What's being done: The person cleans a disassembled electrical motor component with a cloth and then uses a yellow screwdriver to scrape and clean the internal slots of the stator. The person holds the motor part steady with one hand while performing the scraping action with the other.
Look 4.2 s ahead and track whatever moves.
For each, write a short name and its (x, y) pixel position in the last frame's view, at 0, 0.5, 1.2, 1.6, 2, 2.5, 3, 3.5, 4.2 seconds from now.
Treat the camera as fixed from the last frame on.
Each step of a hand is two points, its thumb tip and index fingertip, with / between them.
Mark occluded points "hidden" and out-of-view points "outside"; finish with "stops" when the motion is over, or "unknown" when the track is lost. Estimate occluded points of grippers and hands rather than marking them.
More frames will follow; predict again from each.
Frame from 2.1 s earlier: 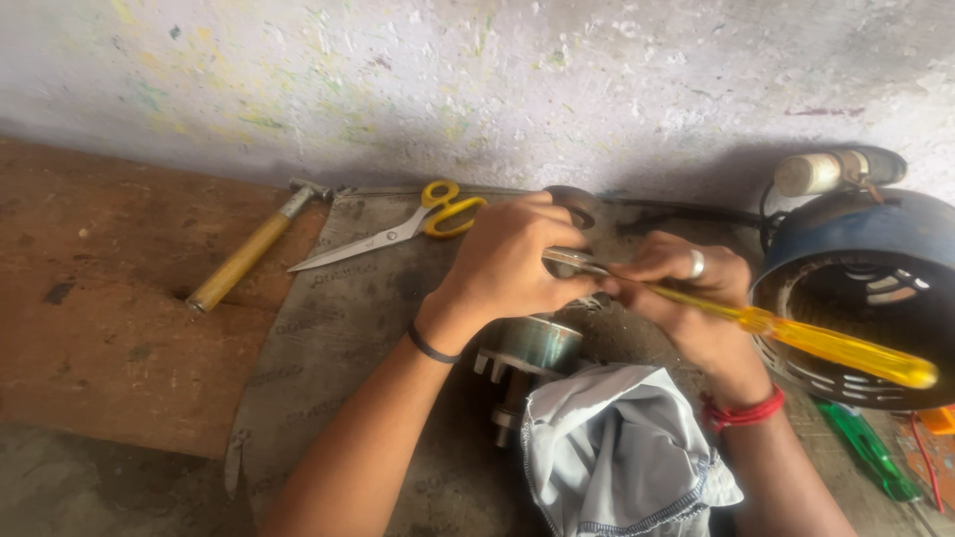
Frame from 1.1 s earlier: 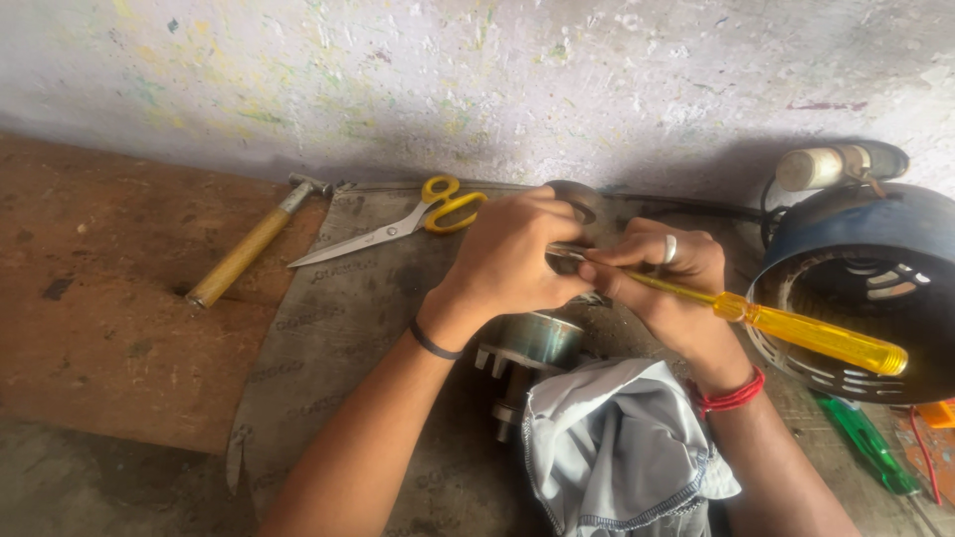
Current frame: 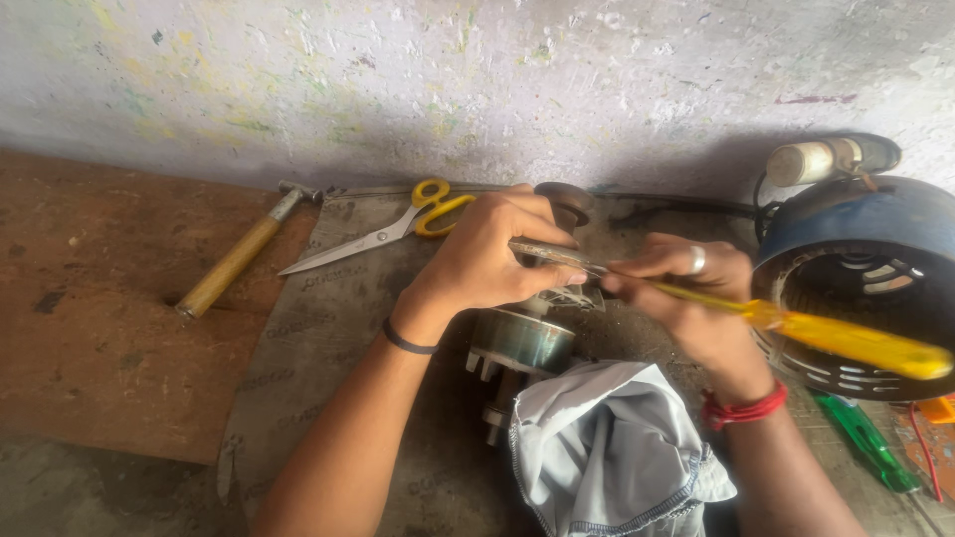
yellow-handled screwdriver: (762, 313) (730, 320) (730, 318) (729, 319) (721, 311) (722, 307) (747, 315) (751, 311) (855, 368)
left hand: (576, 279)/(569, 252) (576, 280)/(571, 249) (581, 282)/(573, 251) (580, 280)/(574, 250) (579, 277)/(573, 249) (580, 278)/(574, 249) (578, 276)/(571, 248) (583, 279)/(571, 251) (554, 261)/(570, 256)
right hand: (609, 283)/(615, 274) (598, 279)/(598, 273) (593, 278)/(595, 270) (590, 277)/(593, 272) (581, 275)/(585, 266) (580, 269)/(582, 258) (590, 278)/(594, 270) (595, 275)/(598, 270) (748, 255)/(754, 262)

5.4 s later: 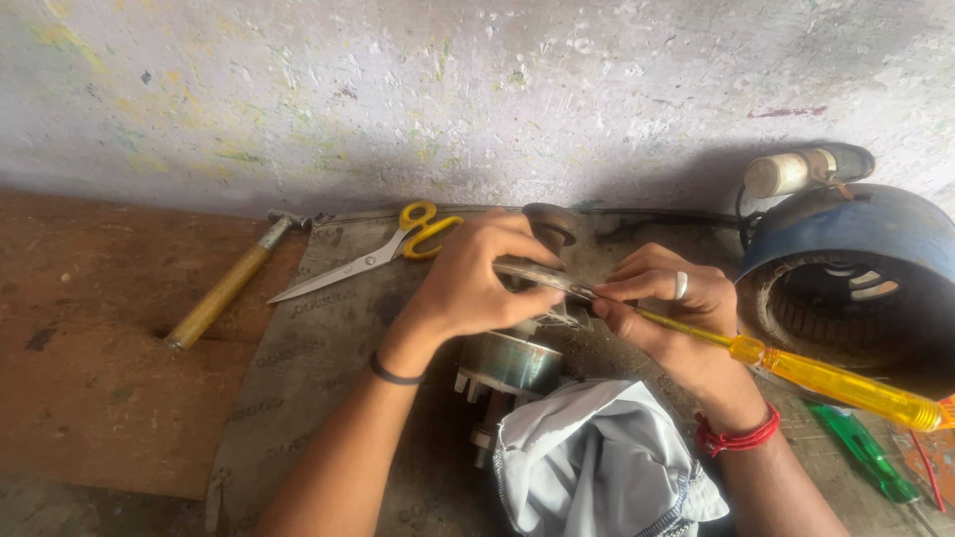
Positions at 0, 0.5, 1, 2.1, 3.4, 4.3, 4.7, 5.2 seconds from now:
yellow-handled screwdriver: (748, 351) (750, 340) (743, 334) (743, 349) (740, 333) (695, 329) (746, 342) (750, 334)
left hand: (552, 298)/(547, 270) (575, 305)/(558, 270) (575, 303)/(553, 268) (572, 299)/(558, 266) (585, 302)/(549, 286) (575, 301)/(552, 282) (558, 302)/(556, 270) (560, 296)/(552, 268)
right hand: (598, 311)/(600, 295) (594, 305)/(602, 300) (589, 303)/(594, 297) (587, 299)/(593, 296) (586, 300)/(591, 287) (567, 302)/(569, 291) (597, 305)/(601, 293) (594, 296)/(603, 294)

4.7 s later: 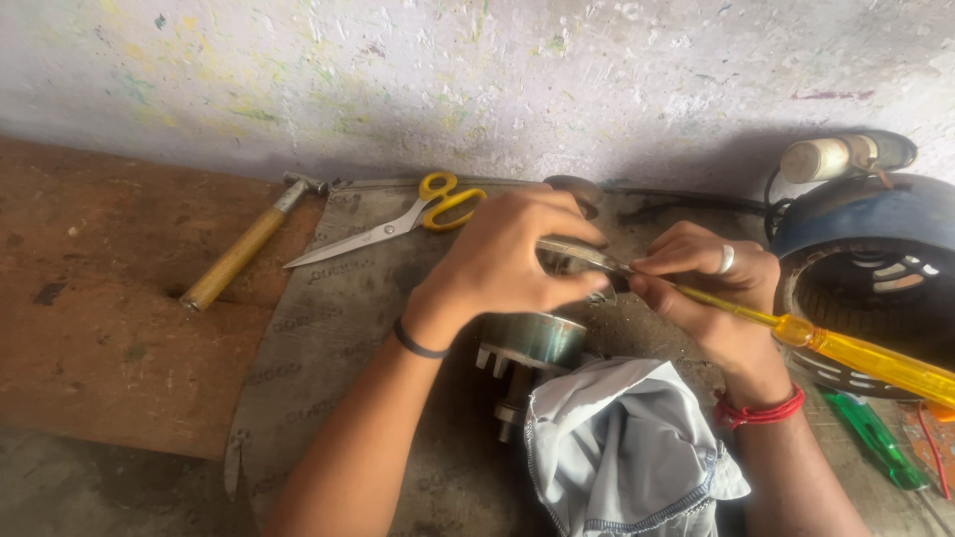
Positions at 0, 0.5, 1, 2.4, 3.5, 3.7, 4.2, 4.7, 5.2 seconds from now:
yellow-handled screwdriver: (794, 330) (799, 322) (789, 350) (784, 323) (790, 332) (751, 329) (771, 334) (782, 328) (817, 323)
right hand: (633, 285)/(639, 273) (630, 276)/(641, 274) (623, 279)/(635, 283) (613, 273)/(619, 273) (618, 270)/(635, 278) (604, 267)/(615, 277) (614, 269)/(626, 278) (611, 271)/(617, 271) (640, 283)/(653, 284)

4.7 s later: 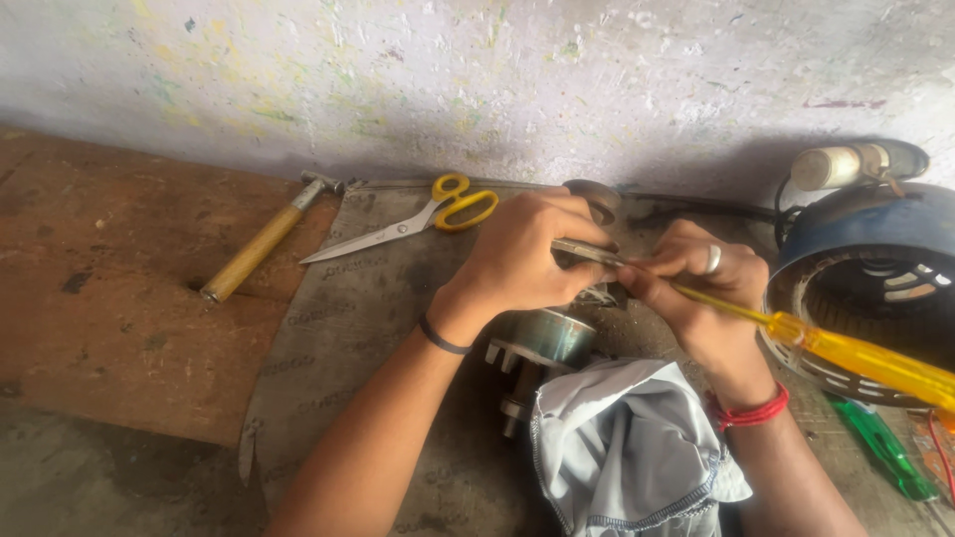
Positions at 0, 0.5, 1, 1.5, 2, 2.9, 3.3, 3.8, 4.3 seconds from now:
yellow-handled screwdriver: (786, 328) (821, 325) (796, 333) (785, 342) (755, 327) (779, 328) (792, 332) (786, 334) (758, 334)
right hand: (619, 272)/(625, 271) (647, 284)/(660, 285) (633, 280)/(640, 277) (631, 287)/(633, 272) (609, 269)/(616, 260) (618, 283)/(623, 272) (634, 279)/(638, 271) (626, 270)/(633, 272) (610, 268)/(619, 271)

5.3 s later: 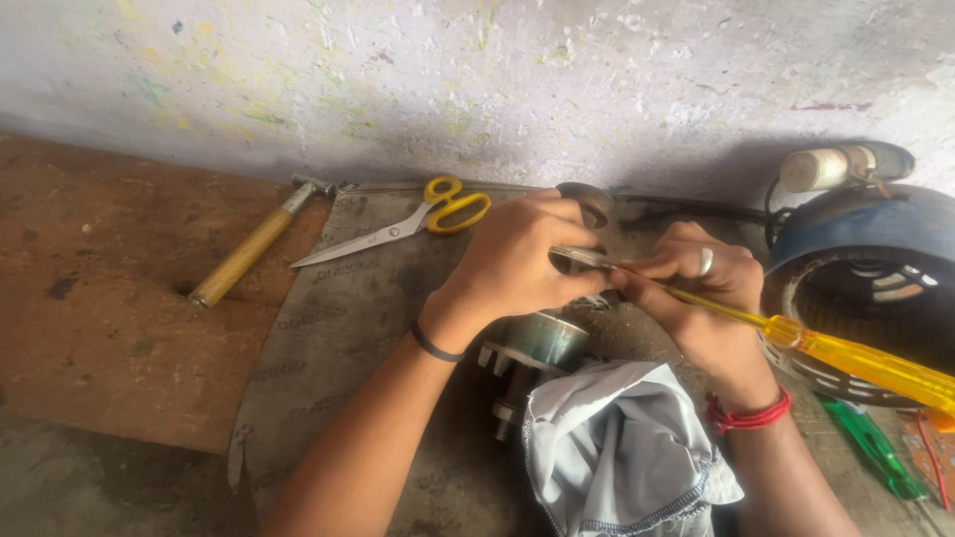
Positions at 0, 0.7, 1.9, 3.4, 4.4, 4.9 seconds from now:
yellow-handled screwdriver: (783, 331) (761, 321) (829, 340) (773, 313) (764, 320) (771, 309)
right hand: (612, 272)/(623, 274) (600, 272)/(610, 266) (671, 270)/(676, 255) (620, 281)/(625, 265) (613, 278)/(620, 268) (613, 276)/(623, 267)

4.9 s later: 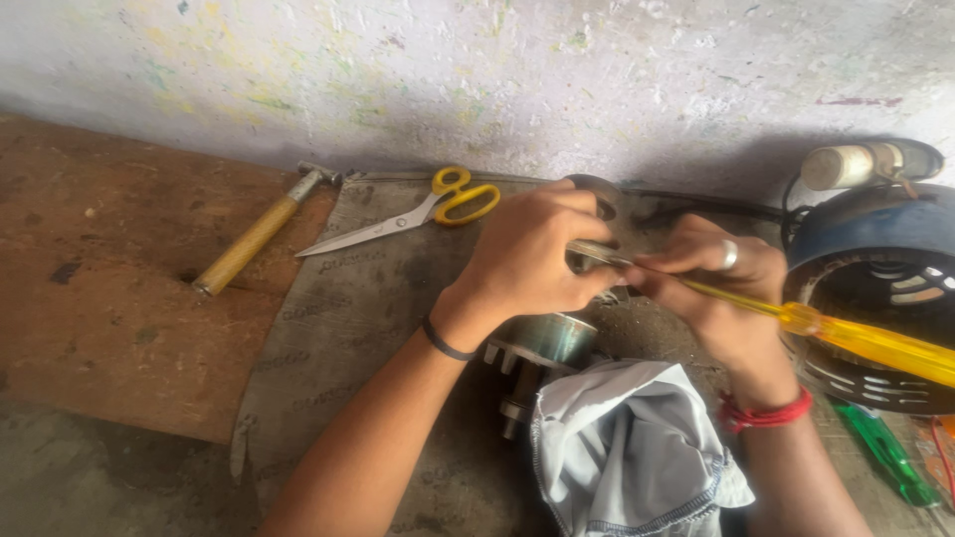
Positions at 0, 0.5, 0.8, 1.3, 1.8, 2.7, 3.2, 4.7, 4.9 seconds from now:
yellow-handled screwdriver: (800, 318) (764, 315) (802, 333) (808, 334) (802, 325) (775, 323) (813, 339) (799, 325) (798, 332)
right hand: (628, 277)/(639, 268) (615, 272)/(624, 259) (639, 281)/(646, 270) (636, 279)/(643, 272) (640, 280)/(644, 269) (626, 279)/(636, 274) (649, 294)/(656, 277) (632, 284)/(640, 268) (630, 286)/(642, 272)

